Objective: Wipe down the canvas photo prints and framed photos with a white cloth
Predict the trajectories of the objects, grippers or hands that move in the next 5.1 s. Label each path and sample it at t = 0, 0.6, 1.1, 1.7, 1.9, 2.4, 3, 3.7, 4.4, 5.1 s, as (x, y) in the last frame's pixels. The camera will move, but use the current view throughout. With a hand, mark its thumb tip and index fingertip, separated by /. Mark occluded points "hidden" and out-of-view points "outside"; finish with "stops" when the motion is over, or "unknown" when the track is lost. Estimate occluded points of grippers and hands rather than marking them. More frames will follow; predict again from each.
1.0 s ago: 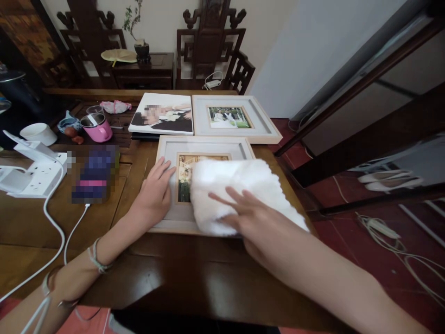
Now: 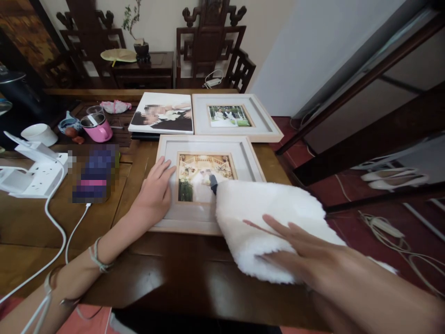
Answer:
white fluffy cloth: (271, 223) (249, 145) (253, 210) (249, 167) (255, 220) (247, 150) (242, 223) (238, 168) (229, 156) (233, 221)
right hand: (306, 271)/(254, 258) (250, 171)/(226, 159) (284, 253)/(232, 243) (253, 197)/(222, 187) (282, 267)/(227, 254) (252, 179)/(224, 165) (282, 272)/(226, 269) (239, 202)/(211, 190) (233, 184)/(203, 174) (261, 267)/(210, 259)

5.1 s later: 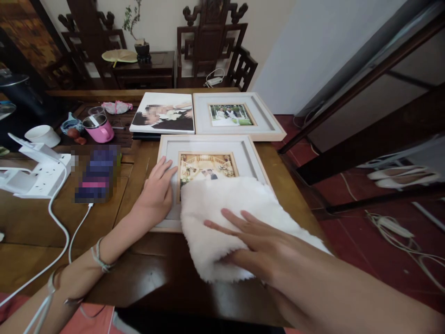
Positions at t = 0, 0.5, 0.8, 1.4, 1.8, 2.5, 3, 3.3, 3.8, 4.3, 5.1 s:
white fluffy cloth: (235, 221) (226, 167) (229, 173) (228, 160) (227, 169) (230, 169) (236, 200) (244, 199) (248, 168) (244, 180) (246, 223)
right hand: (264, 267)/(212, 259) (242, 196)/(207, 187) (239, 208)/(204, 200) (237, 191)/(205, 181) (231, 197)/(200, 186) (244, 201)/(208, 192) (260, 246)/(217, 240) (273, 237)/(229, 235) (259, 200)/(225, 193) (265, 218)/(226, 212) (280, 266)/(227, 265)

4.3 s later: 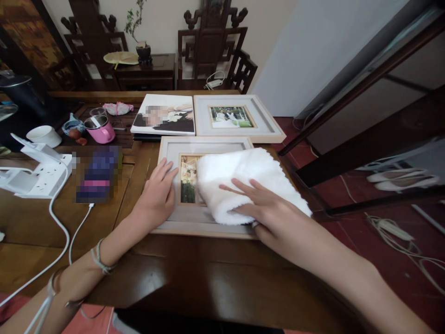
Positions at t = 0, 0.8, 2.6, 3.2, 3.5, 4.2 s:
white fluffy cloth: (245, 182) (246, 225) hidden (260, 173) (260, 231) (247, 174)
right hand: (266, 219)/(226, 214) (280, 268)/(228, 266) unknown

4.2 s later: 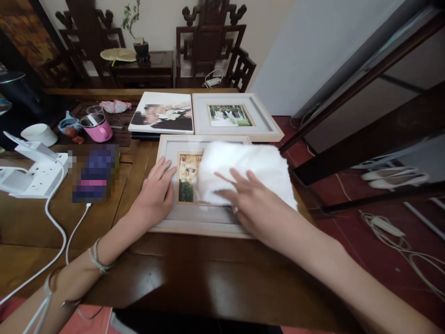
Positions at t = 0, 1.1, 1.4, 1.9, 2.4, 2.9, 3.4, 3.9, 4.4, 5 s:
white fluffy cloth: (245, 173) (234, 204) (223, 191) (221, 159) (216, 192) (206, 188) (206, 184) (226, 141) (256, 198) (236, 133)
left hand: (171, 183)/(180, 170) (170, 183)/(178, 170) (171, 183)/(178, 169) (173, 180)/(177, 167) (172, 180)/(177, 167) (175, 177)/(174, 153) (176, 175)/(175, 157) (181, 178)/(178, 163) (179, 178)/(177, 164) (179, 180)/(178, 167)
right hand: (242, 203)/(213, 193) (248, 241)/(203, 235) (237, 225)/(197, 218) (224, 189)/(195, 182) (236, 230)/(193, 224) (200, 213)/(180, 211) (210, 222)/(187, 220) (228, 167)/(202, 163) (270, 233)/(233, 235) (247, 164)/(213, 154)

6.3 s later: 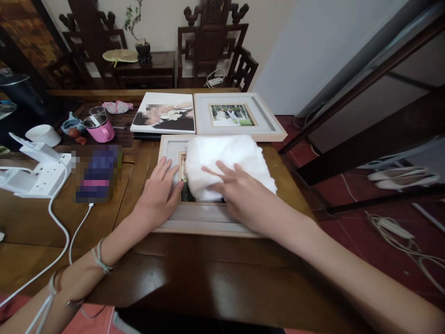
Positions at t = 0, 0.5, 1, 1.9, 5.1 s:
white fluffy cloth: (228, 165) (223, 209) (230, 166) (218, 209) (328, 83)
framed wedding photo with golden backdrop: (212, 178) (212, 178) (212, 178) (212, 178) (276, 99)
left hand: (180, 183)/(180, 168) (175, 182)/(180, 168) (176, 182)/(180, 169) (177, 177)/(179, 166) (185, 185)/(189, 180)
right hand: (235, 198)/(204, 192) (247, 261)/(207, 255) (237, 197)/(206, 188) (232, 258)/(193, 247) (290, 140)/(305, 142)

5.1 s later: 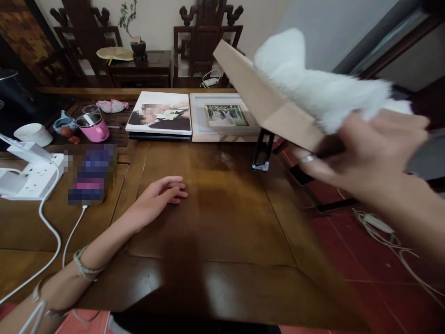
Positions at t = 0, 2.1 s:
white fluffy cloth: (320, 85) (225, 103)
framed wedding photo with golden backdrop: (271, 100) (235, 116)
left hand: (182, 186)/(186, 180) (210, 133)/(214, 123)
right hand: (284, 141)/(298, 142) (228, 129)/(238, 126)

